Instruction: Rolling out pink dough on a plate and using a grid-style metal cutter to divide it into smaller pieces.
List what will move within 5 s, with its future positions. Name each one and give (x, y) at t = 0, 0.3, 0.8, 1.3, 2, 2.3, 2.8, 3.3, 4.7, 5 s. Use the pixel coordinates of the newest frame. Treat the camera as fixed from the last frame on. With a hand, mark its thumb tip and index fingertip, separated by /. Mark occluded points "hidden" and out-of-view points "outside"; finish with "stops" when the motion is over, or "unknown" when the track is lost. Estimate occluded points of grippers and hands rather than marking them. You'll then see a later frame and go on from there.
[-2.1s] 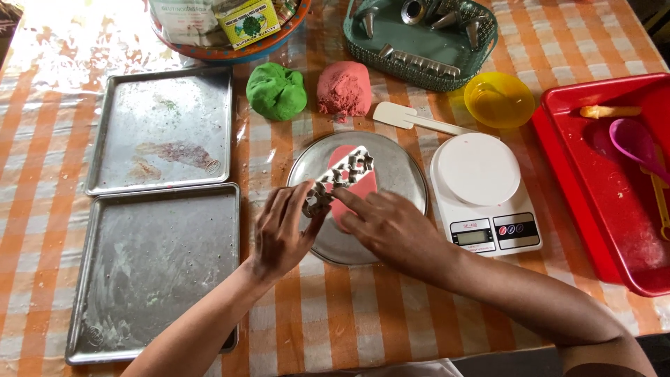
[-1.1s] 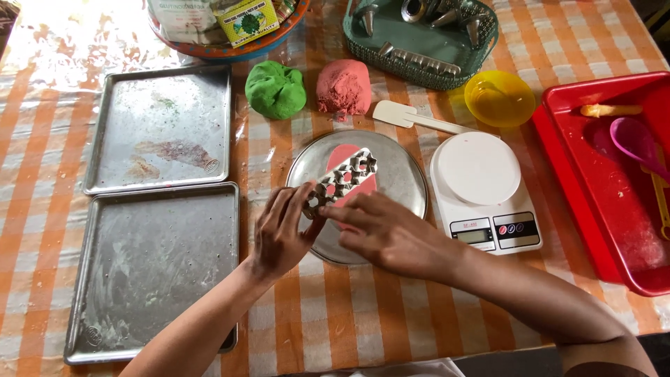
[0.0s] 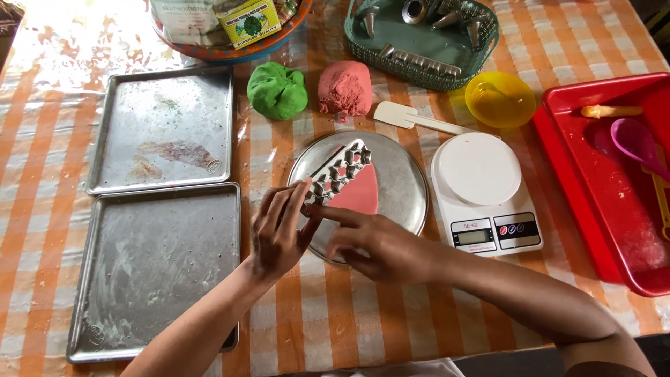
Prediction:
left hand: (320, 203)/(310, 180) (327, 206)/(315, 184) (331, 205)/(312, 185) (326, 203)/(307, 180) (327, 206)/(310, 184) (326, 207)/(310, 186) (329, 207)/(312, 185) (332, 212)/(325, 193) (323, 217)/(323, 207) (323, 216)/(321, 205)
right hand: (341, 255)/(330, 259) (346, 225)/(344, 230) (348, 235)/(349, 240) (487, 104)/(492, 96) (484, 108)/(488, 104) (489, 97)/(498, 81) (382, 196)/(373, 171) (340, 221)/(327, 226) (364, 191)/(360, 204) (375, 172)/(373, 183)

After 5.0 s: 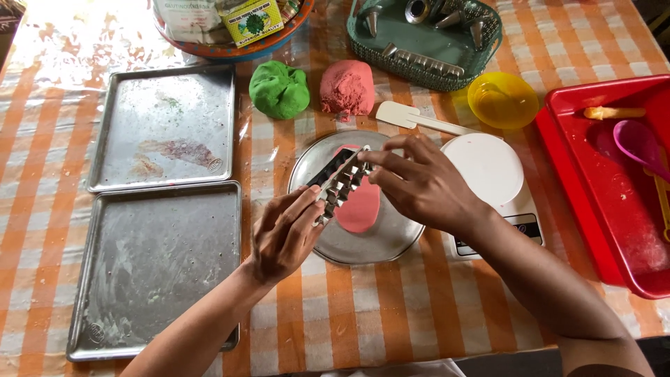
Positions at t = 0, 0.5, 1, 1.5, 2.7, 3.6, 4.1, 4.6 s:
metal multi-shape cutter with black handle: (339, 182) (336, 179) (327, 176) (316, 167) (315, 170) (316, 169) (320, 174) (322, 166)
left hand: (327, 215)/(325, 204) (327, 212)/(319, 202) (319, 205)/(298, 190) (312, 198)/(283, 179) (312, 200)/(283, 180) (316, 199)/(287, 183) (317, 197)/(289, 179) (318, 205)/(296, 179)
right hand: (379, 171)/(377, 182) (388, 172)/(379, 180) (386, 168)/(378, 172) (367, 198)/(360, 175) (349, 228)/(330, 209) (339, 243)/(324, 240) (342, 243)/(325, 251) (341, 247)/(323, 244)

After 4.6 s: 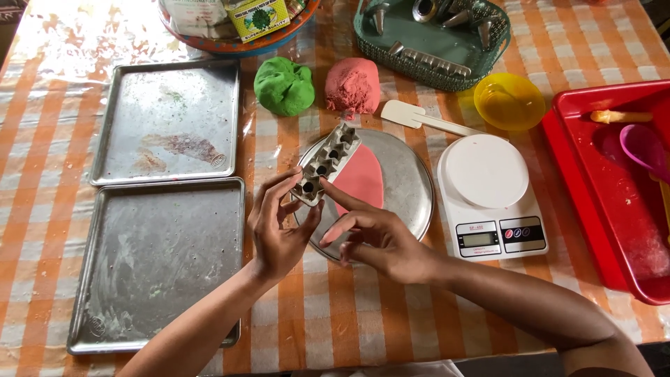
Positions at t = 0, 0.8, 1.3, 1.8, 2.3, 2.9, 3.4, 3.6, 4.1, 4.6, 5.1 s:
metal multi-shape cutter with black handle: (326, 164) (318, 160) (325, 171) (322, 174) (356, 184) (380, 184) (382, 172) (372, 180) (372, 186) (365, 190) (364, 190)
flat oval of pink dough: (357, 187) (357, 187) (357, 187) (357, 187) (357, 187) (357, 187) (361, 193) (363, 199) stops
left hand: (321, 204)/(300, 177) (321, 201)/(294, 184) (323, 206)/(303, 180) (316, 206)/(295, 176) (332, 221)/(339, 221) (318, 197)/(327, 188) (326, 211)/(320, 196) (329, 216)/(323, 204) (327, 212)/(322, 205) stops
right hand: (343, 247)/(325, 243) (337, 258)/(319, 254) (344, 235)/(338, 243) (351, 216)/(348, 223) (399, 143)/(389, 113) (385, 174)/(371, 161) (382, 174)/(378, 138) (380, 185)/(375, 145) (370, 198)/(370, 147) (362, 203)/(366, 155) (359, 202)/(363, 157)

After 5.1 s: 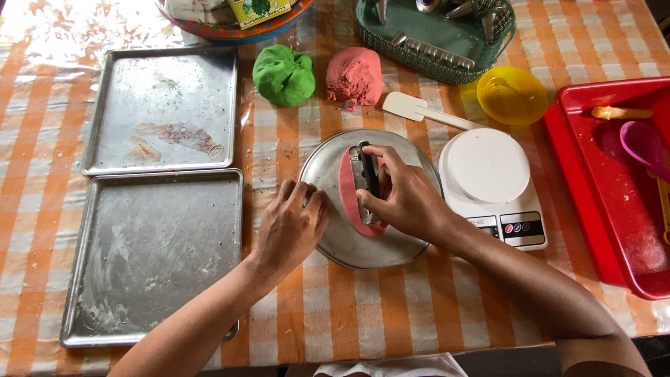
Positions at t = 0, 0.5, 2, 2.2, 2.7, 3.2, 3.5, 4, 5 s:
right hand: (361, 195)/(366, 150) (362, 170)/(376, 125) (301, 187)/(311, 140) (298, 187)/(308, 140) (302, 181)/(311, 139) (305, 180)/(313, 139) (310, 182)/(318, 138) (310, 183)/(320, 139) (294, 174)/(308, 126)

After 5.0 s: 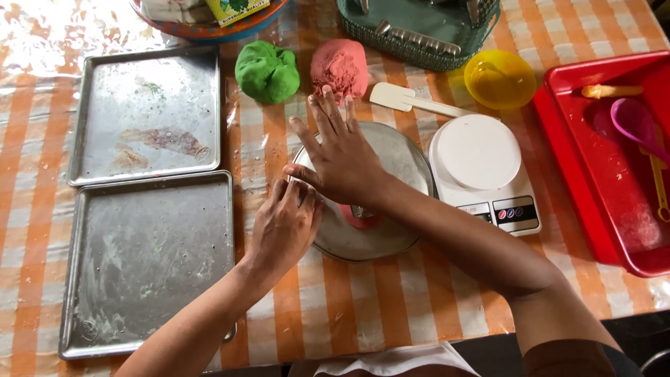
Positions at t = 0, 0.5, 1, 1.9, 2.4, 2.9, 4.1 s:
right hand: (282, 172)/(294, 122) (283, 171)/(296, 124) (281, 170)/(294, 124) (283, 177)/(286, 134) (283, 175)/(287, 133) (284, 175)/(287, 134) (482, 77)/(485, 56)

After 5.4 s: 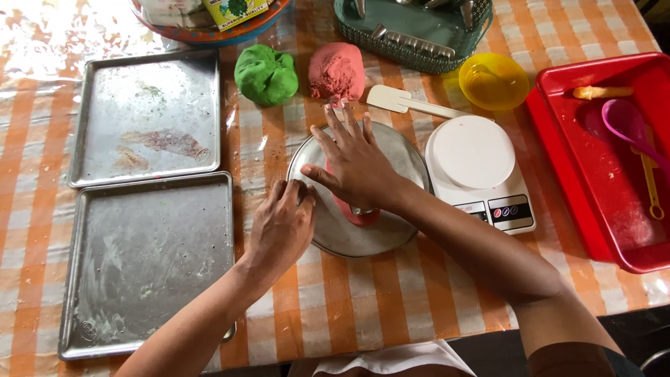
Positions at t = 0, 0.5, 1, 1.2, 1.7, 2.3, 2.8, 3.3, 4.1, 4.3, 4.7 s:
flat oval of pink dough: (354, 183) (354, 183) (354, 183) (354, 183) (354, 183) (354, 183) (356, 184) (357, 184) (364, 186) (363, 187) (364, 195)
left hand: (309, 208)/(312, 192) (310, 210)/(313, 192) (310, 202)/(313, 193) (313, 199)/(314, 192) (366, 203)/(371, 173) (367, 212)/(367, 177) stops
right hand: (301, 170)/(314, 132) (302, 167)/(314, 134) (374, 135)/(374, 102) (439, 129)/(438, 108) (388, 168)/(378, 154) (369, 177)/(356, 146) (375, 174)/(366, 155) (371, 176)/(367, 159) (377, 176)/(372, 159) (386, 211)/(374, 182) (388, 238)/(374, 192)

